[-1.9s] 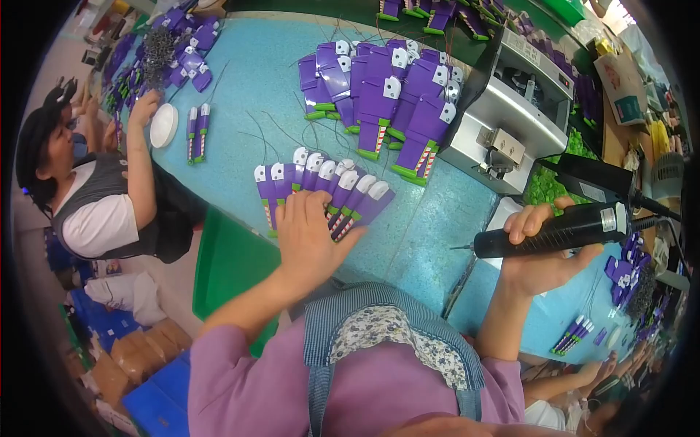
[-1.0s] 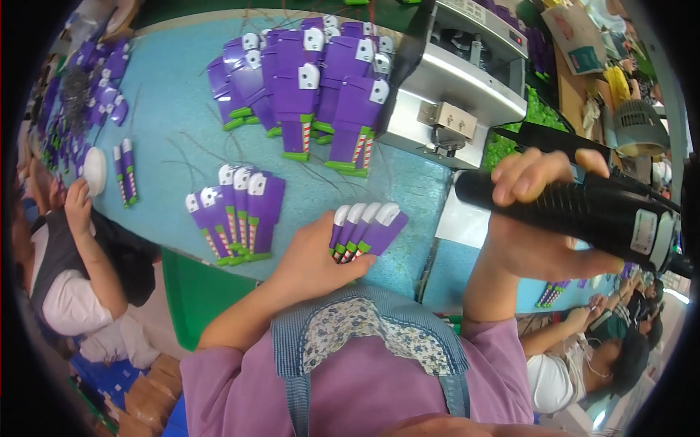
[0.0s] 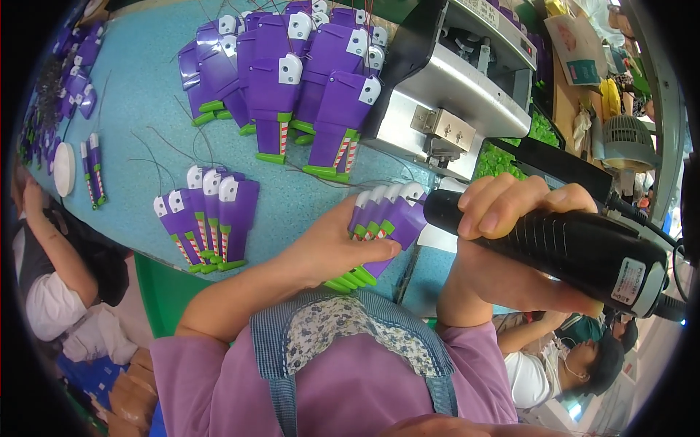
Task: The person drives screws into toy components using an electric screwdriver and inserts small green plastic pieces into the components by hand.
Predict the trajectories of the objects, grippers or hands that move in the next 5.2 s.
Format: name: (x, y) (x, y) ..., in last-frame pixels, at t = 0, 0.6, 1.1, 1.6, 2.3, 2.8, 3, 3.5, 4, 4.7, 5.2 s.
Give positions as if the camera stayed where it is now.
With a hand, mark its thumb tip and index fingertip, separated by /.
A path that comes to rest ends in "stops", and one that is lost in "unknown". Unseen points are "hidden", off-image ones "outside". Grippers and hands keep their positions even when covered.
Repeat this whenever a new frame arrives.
black electric screwdriver: (552, 243) (549, 229) (564, 212) (538, 224) (559, 202) (545, 219) (521, 223) (562, 256) (575, 209) (551, 228) (550, 223)
bunch of purple toy legs: (381, 229) (387, 231) (394, 224) (390, 231) (399, 224) (399, 227) (396, 232) (399, 221) (373, 214) (377, 224) (377, 222)
left hand: (402, 252)/(395, 199) (409, 250)/(406, 202) (414, 247)/(409, 193) (415, 250)/(406, 208) (418, 246)/(403, 198) (421, 249)/(410, 208) (424, 257)/(417, 206) (412, 249)/(400, 197) (401, 246)/(386, 210) (400, 255)/(386, 223) (399, 256)/(386, 219)
right hand: (591, 327)/(564, 187) (596, 311)/(556, 168) (623, 307)/(598, 145) (593, 297)/(539, 160) (618, 288)/(584, 143) (613, 297)/(565, 162) (581, 294)/(520, 164) (613, 340)/(611, 204) (619, 317)/(620, 147) (593, 320)/(568, 166) (598, 316)/(566, 156)

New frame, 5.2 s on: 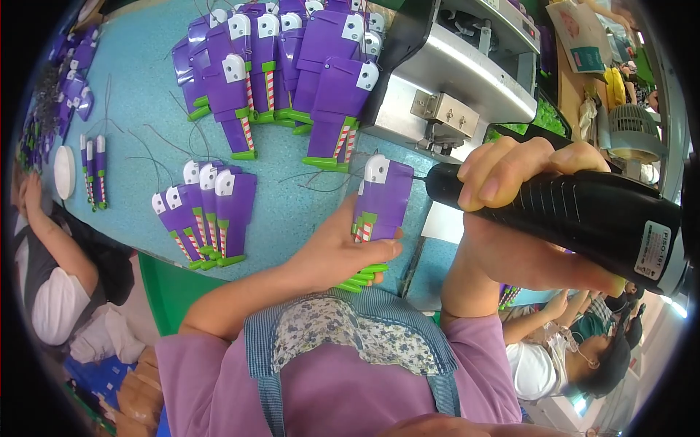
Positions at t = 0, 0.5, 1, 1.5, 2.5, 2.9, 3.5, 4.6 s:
black electric screwdriver: (560, 213) (575, 179) (555, 209) (572, 165) (575, 162) (548, 214) (553, 231) (511, 215)
bunch of purple toy legs: (378, 214) (375, 206) (376, 210) (373, 205) (370, 203) (366, 199) (373, 210) outside
left hand: (401, 249)/(388, 211) (399, 240)/(390, 203) (401, 247)/(391, 209) (399, 238)/(394, 207) (397, 233)/(392, 200) (395, 230)/(389, 202) (395, 242)/(380, 199) outside
right hand: (609, 314)/(576, 141) (640, 281)/(603, 94) (604, 308)/(551, 150) (639, 281)/(598, 95) (650, 271)/(616, 92) (604, 306)/(543, 151) (602, 314)/(557, 165) (546, 258)/(490, 173)

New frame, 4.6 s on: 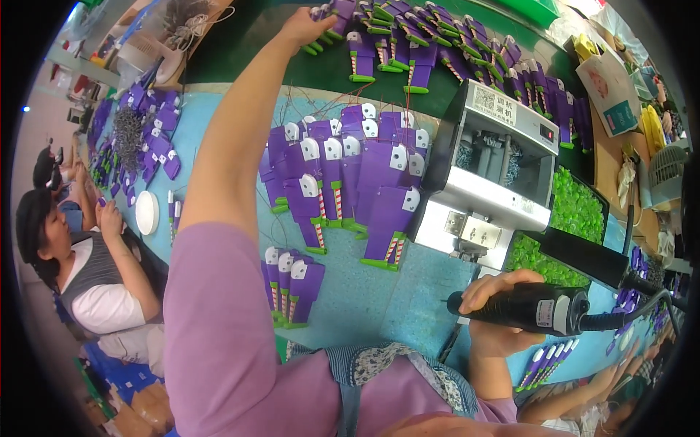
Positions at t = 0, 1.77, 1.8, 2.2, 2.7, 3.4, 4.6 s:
black electric screwdriver: (520, 308) (517, 296) (517, 296) (517, 298) (516, 298) (517, 298) (542, 340)
bunch of purple toy legs: (291, 286) (290, 270) (290, 271) (293, 260) (296, 258) (325, 293) (416, 316)
left hand: (333, 20)/(316, 15) (304, 280)/(246, 254) (304, 280)/(245, 254) (309, 276)/(270, 242) (310, 272)/(249, 234) (333, 312)/(301, 271) (427, 334)/(428, 295)
right hand: (543, 344)/(509, 273) (550, 327)/(517, 255) (550, 327)/(517, 255) (548, 329)/(515, 257) (547, 330)/(515, 257) (547, 331)/(513, 255) (577, 415)/(560, 291)

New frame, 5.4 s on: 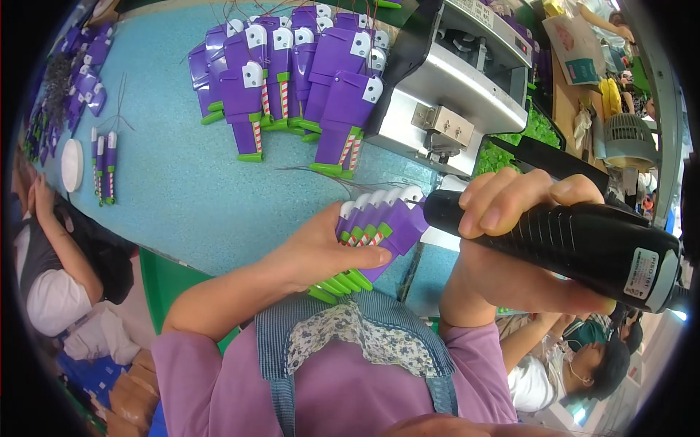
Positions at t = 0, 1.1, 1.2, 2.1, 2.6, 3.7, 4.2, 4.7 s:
black electric screwdriver: (556, 237) (539, 221) (536, 220) (523, 213) (560, 192) (543, 193) (544, 203) (498, 227)
bunch of purple toy legs: (372, 237) (377, 235) (376, 236) (381, 237) (392, 232) (396, 234) (400, 234) (390, 241)
left hand: (395, 257)/(389, 214) (401, 255)/(397, 216) (401, 255)/(397, 216) (406, 255)/(393, 218) (410, 253)/(401, 211) (413, 257)/(406, 218) (415, 258)/(401, 219) (411, 265)/(399, 221)
right hand: (600, 330)/(568, 180) (599, 292)/(537, 157) (596, 288)/(534, 156) (589, 284)/(516, 152) (620, 288)/(590, 128) (614, 282)/(567, 132) (622, 294)/(576, 149) (569, 297)/(493, 173)

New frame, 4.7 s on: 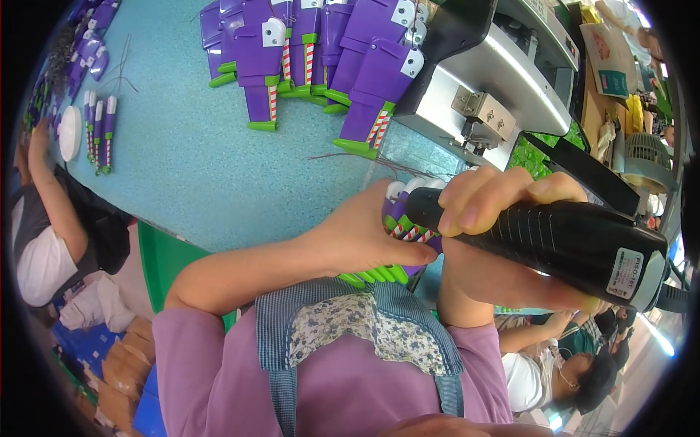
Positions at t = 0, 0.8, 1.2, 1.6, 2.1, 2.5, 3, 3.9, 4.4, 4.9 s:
black electric screwdriver: (541, 237) (571, 289) (609, 237) (613, 260) (599, 240) (609, 204) (594, 226) (592, 226) (588, 205) (591, 227)
bunch of purple toy legs: (409, 229) (405, 210) (390, 207) (390, 209) (394, 214) (390, 206) (392, 211) (390, 205) (393, 201) (387, 196)
left hand: (431, 259)/(419, 209) (419, 244)/(404, 190) (404, 245)/(401, 203) (404, 243)/(399, 204) (403, 247)/(394, 203) (405, 243)/(400, 201) (400, 245)/(397, 195) (407, 240)/(405, 202) (409, 237)/(406, 196) (405, 232)/(405, 196)
right hand: (593, 318)/(547, 180) (601, 362)/(614, 207) (626, 351)/(657, 170) (615, 404)/(674, 204) (616, 350)/(619, 174) (639, 313)/(642, 141) (622, 330)/(603, 166) (626, 330)/(594, 158) (630, 306)/(592, 137) (636, 324)/(607, 153)

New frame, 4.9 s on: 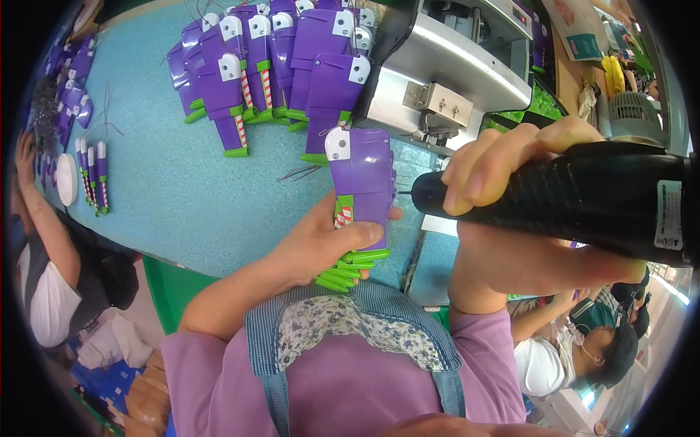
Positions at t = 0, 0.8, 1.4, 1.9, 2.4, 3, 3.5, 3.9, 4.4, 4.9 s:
black electric screwdriver: (558, 197) (567, 142) (549, 190) (540, 187) (541, 238) (633, 246) (635, 262) (518, 224) (516, 217) (508, 215)
bunch of purple toy legs: (361, 200) (358, 186) (356, 189) (357, 197) (318, 209) (313, 231) (351, 216) (257, 160) outside outside
left hand: (381, 233)/(381, 198) (384, 222)/(384, 186) (381, 220)/(382, 192) (381, 228)/(377, 204) (336, 245)/(361, 198) (321, 277)/(362, 226) (339, 245)/(309, 169) (277, 183)/(225, 108) outside outside
right hand: (634, 296)/(560, 113) (657, 276)/(588, 59) (627, 280)/(529, 114) (614, 271)/(486, 120) (591, 294)/(525, 178) unknown

